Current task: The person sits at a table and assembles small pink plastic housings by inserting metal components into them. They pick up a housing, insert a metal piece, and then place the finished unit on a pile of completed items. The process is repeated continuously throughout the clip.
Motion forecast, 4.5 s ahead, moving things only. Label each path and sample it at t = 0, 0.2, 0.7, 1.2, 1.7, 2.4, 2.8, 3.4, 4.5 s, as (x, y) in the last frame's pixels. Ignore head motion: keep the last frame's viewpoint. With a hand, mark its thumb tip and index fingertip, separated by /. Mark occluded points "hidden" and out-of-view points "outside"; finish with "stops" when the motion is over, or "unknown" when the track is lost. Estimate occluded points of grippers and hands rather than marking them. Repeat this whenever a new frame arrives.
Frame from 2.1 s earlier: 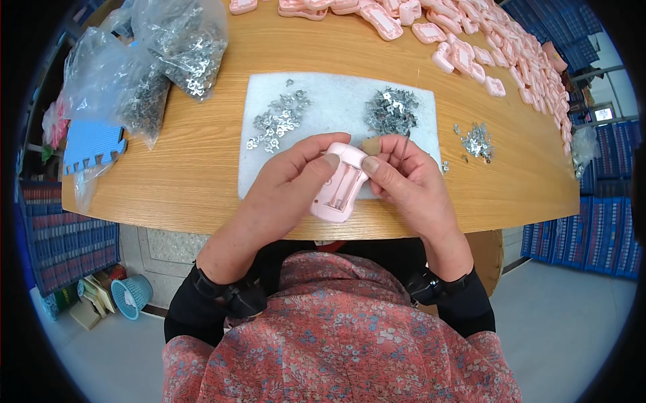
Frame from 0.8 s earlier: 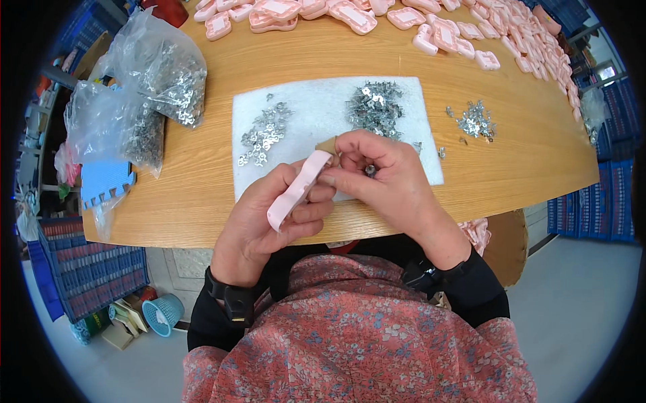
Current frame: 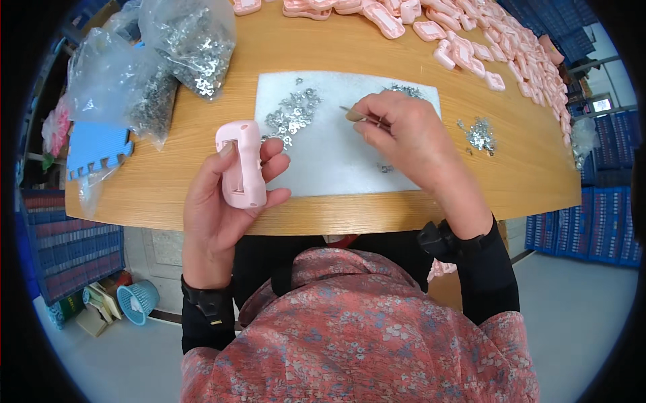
pink plastic housing: (241, 164) (251, 174) (312, 174) (334, 184) (340, 188) (333, 183) (330, 190) (374, 204) hidden
small screwdriver: (367, 119) (398, 135) (418, 150) (363, 147) (381, 145) (406, 144) (403, 156) (442, 173) (500, 200)
small metal battery contact: hidden hidden (387, 153) (352, 163) (355, 165) hidden hidden hidden hidden
left hand: (221, 144)/(256, 132) (230, 157)/(266, 143) (286, 140)/(336, 137) (321, 147)/(356, 160) (329, 147)/(361, 147) (337, 158)/(362, 154) (338, 163)/(370, 168) (382, 173)/(412, 189) (386, 35)/(390, 27)
right hand: (364, 128)/(364, 118) (391, 143)/(390, 134) (392, 159)/(399, 152) (367, 167)/(372, 160) (364, 157)/(368, 155) (378, 158)/(372, 151) (370, 173)/(376, 168) (408, 189)/(399, 177) (494, 198)/(494, 194)

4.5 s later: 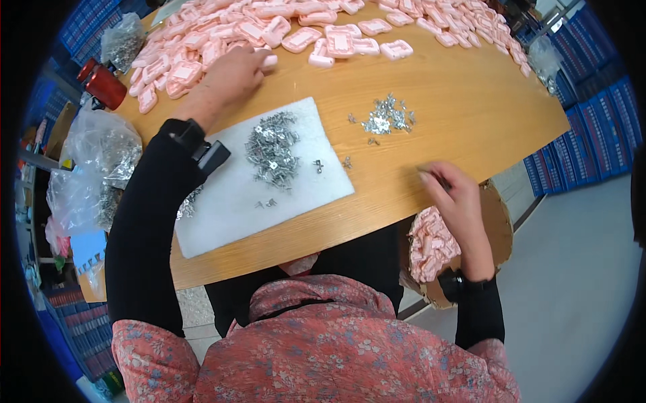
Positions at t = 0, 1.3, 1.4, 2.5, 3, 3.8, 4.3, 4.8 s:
pink plastic housing: (254, 60) (245, 176) (246, 177) (271, 209) (280, 208) (292, 218) (248, 206) (258, 197)
small screwdriver: (436, 177) (292, 188) (288, 194) (306, 179) (324, 182) (314, 172) (316, 196) (287, 218)
small metal battery contact: (268, 204) (299, 213) (298, 216) (296, 184) (297, 184) hidden hidden hidden
left hand: (259, 70)/(263, 58) (205, 162)/(239, 132) (202, 162)/(235, 130) (244, 180)/(281, 170) (256, 183)/(285, 171) (276, 202)/(285, 177) (246, 181)/(275, 174) (252, 182)/(270, 167)
right hand: (426, 177)/(428, 172) (285, 216)/(284, 213) (277, 224)/(276, 220) (288, 193)/(291, 183) (294, 186)/(299, 173) (294, 191)/(302, 190) (287, 198)/(285, 187) (271, 230)/(263, 198)

